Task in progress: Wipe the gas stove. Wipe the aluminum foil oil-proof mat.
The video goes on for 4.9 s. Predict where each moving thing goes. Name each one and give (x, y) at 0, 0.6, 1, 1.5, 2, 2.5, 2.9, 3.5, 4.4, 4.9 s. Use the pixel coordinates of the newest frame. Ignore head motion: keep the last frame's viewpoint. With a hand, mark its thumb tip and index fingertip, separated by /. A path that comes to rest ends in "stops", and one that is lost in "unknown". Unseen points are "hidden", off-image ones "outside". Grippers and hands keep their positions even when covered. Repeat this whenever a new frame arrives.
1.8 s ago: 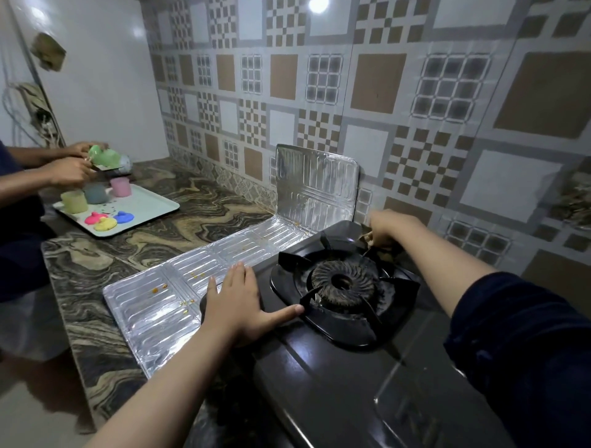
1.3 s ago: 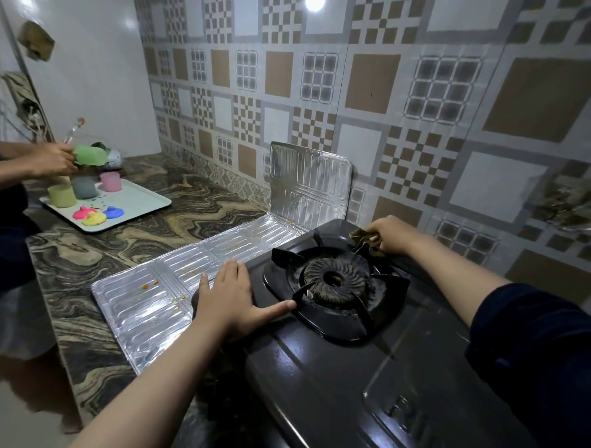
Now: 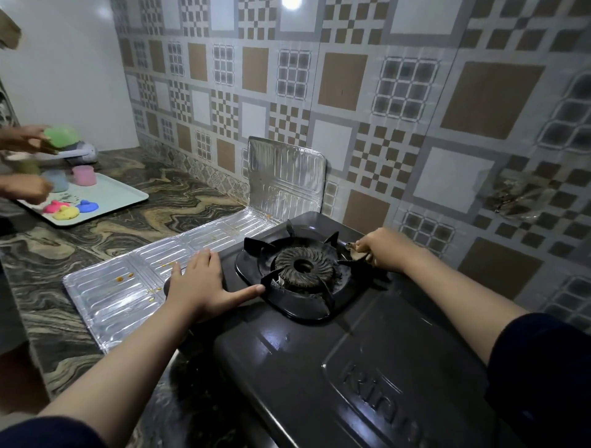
brown cloth: (358, 253) (409, 278) (330, 225) (173, 208) (132, 214) (101, 250) (112, 286) (142, 330) (99, 249) (95, 270)
aluminum foil oil-proof mat: (209, 240) (209, 240) (209, 240) (209, 240) (209, 240) (209, 240) (199, 240) (199, 243) (169, 252) (174, 254)
left hand: (262, 288)/(217, 254) (265, 291)/(218, 256) (251, 253)/(227, 268) (157, 195)/(151, 197) (127, 192)/(129, 194) (101, 310)/(92, 284) (101, 318)/(87, 271) (102, 316)/(87, 271) (48, 341)/(46, 287) (86, 334)/(78, 279)
right hand: (379, 256)/(367, 260) (412, 277)/(405, 277) (330, 215)/(326, 216) (178, 198)/(191, 189) (136, 213)/(131, 213) (122, 249)/(112, 241) (133, 281)/(117, 275) (161, 311)/(144, 327) (113, 244)/(97, 240) (118, 278)/(94, 259)

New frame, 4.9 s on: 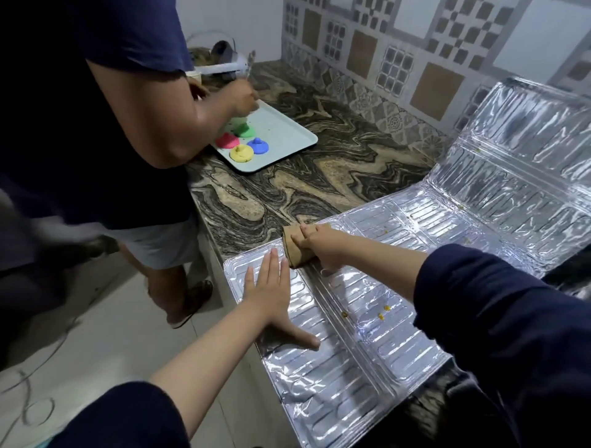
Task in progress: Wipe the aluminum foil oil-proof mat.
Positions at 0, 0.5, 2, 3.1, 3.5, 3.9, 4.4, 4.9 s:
brown cloth: (296, 246) (326, 289) (323, 232) (351, 310) (399, 366) (422, 386) (322, 235) (307, 251)
aluminum foil oil-proof mat: (411, 259) (416, 264) (404, 287) (407, 274) (408, 275) (403, 281) (376, 305) (366, 296)
left hand: (317, 347)/(284, 257) (320, 346)/(285, 256) (285, 373)/(262, 271) (338, 360)/(296, 266) (339, 362)/(295, 266) (332, 371)/(289, 271) (285, 395)/(255, 284) (339, 365)/(295, 275)
right hand: (324, 264)/(293, 230) (355, 294)/(315, 273) (353, 233)/(314, 215) (384, 318)/(339, 296) (433, 358)/(389, 365) (448, 353)/(424, 375) (344, 236)/(311, 230) (329, 268)/(300, 237)

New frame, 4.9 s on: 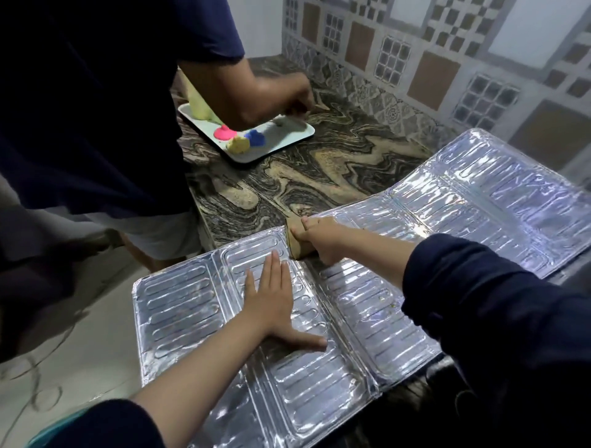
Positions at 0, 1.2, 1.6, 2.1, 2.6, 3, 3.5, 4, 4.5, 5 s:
brown cloth: (298, 238) (376, 348) (400, 355) (331, 221) (319, 238) (327, 244) (374, 317) (412, 366) (354, 217) (313, 237)
aluminum foil oil-proof mat: (356, 282) (352, 281) (354, 280) (330, 297) (330, 288) (331, 289) (319, 286) (319, 286) (297, 307) (297, 307)
left hand: (325, 347)/(285, 260) (329, 348)/(284, 260) (327, 351)/(284, 261) (305, 371)/(262, 274) (332, 336)/(293, 250) (335, 340)/(296, 254) (334, 340)/(294, 254) (335, 340)/(293, 254) (294, 355)/(264, 262) (311, 343)/(276, 253)
right hand: (320, 254)/(292, 224) (413, 337)/(384, 357) (429, 328)/(412, 345) (357, 228)/(323, 213) (341, 258)/(316, 233) (351, 260)/(320, 241) (409, 317)/(375, 326) (437, 334)/(431, 356) (375, 227)/(345, 222) (331, 254)/(309, 223)

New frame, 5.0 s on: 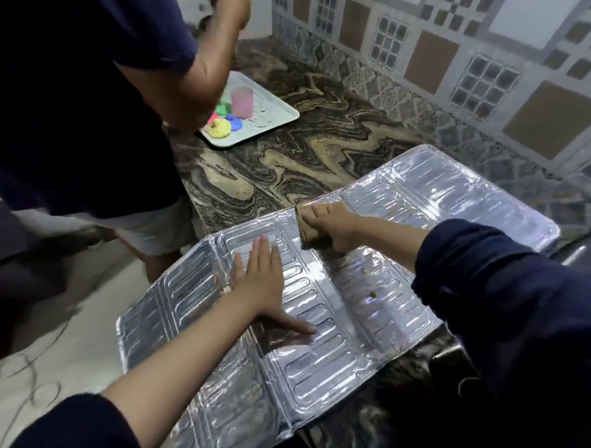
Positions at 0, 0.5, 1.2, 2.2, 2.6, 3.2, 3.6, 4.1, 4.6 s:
brown cloth: (311, 226) (314, 225) (371, 298) (405, 280) (326, 214) (320, 226) (328, 232) (369, 288) (393, 330)
aluminum foil oil-proof mat: (297, 297) (297, 291) (296, 295) (277, 302) (264, 309) (263, 313) (263, 307) (259, 311) (255, 311)
left hand: (313, 332)/(274, 244) (345, 309)/(299, 236) (345, 310)/(299, 234) (334, 317)/(291, 238) (313, 330)/(275, 247) (345, 310)/(305, 234) stops
right hand: (330, 243)/(307, 211) (337, 237)/(306, 205) (407, 296)/(355, 283) (439, 270)/(426, 283) (350, 221)/(328, 210) (350, 234)/(327, 219) (356, 241)/(336, 228) (404, 293)/(380, 285) (411, 332)/(411, 339)

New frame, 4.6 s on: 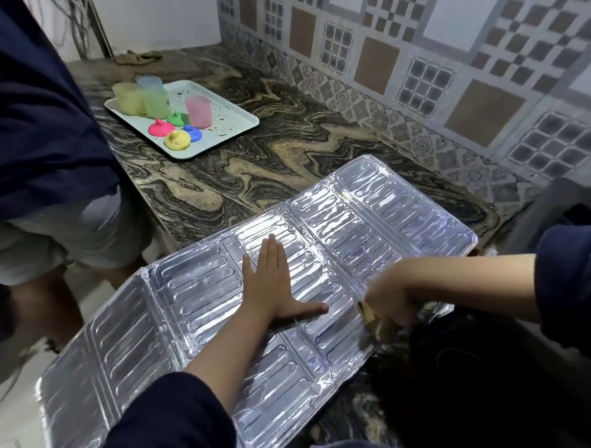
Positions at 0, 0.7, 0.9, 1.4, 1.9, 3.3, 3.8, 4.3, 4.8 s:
brown cloth: (373, 320) (307, 211) (286, 227) (283, 231) (308, 259) (305, 221) (376, 285) (406, 295) (402, 235)
aluminum foil oil-proof mat: (238, 323) (209, 342) (190, 359) (184, 363) (177, 363) (181, 354) (175, 348) (178, 336) (246, 282)
left hand: (329, 308)/(277, 240) (302, 329)/(255, 254) (287, 340)/(243, 261) (338, 323)/(276, 253) (341, 325)/(274, 253) (339, 294)/(299, 236) (338, 295)/(297, 236) (341, 289)/(301, 231) (378, 241)/(342, 198)
right hand: (390, 319)/(390, 325) (333, 209)/(310, 207) (303, 234)/(277, 213) (300, 245)/(276, 217) (333, 269)/(304, 255) (325, 233)/(303, 208) (403, 291)/(379, 290) (422, 274)/(410, 288) (433, 228)/(410, 235)

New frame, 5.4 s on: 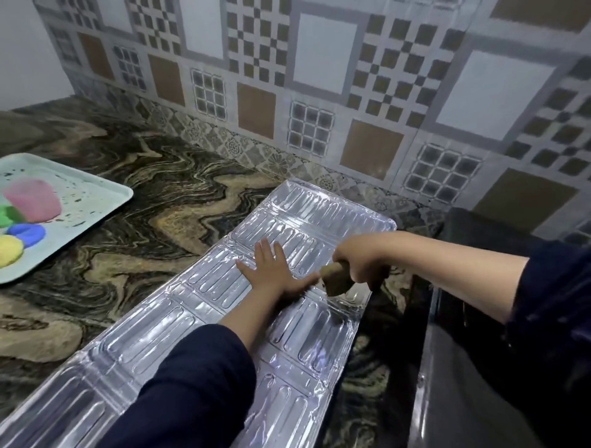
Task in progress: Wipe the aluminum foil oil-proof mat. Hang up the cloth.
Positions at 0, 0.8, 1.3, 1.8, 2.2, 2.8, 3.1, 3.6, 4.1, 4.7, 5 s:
brown cloth: (338, 278) (412, 241) outside outside outside outside outside outside outside outside outside
aluminum foil oil-proof mat: (199, 360) (472, 238) stops
left hand: (321, 274)/(274, 240) (376, 242)/(374, 249) (567, 219)/outside outside outside outside outside outside outside outside outside
right hand: (358, 268)/(348, 276) (422, 226)/(421, 223) outside outside outside outside outside outside outside outside outside

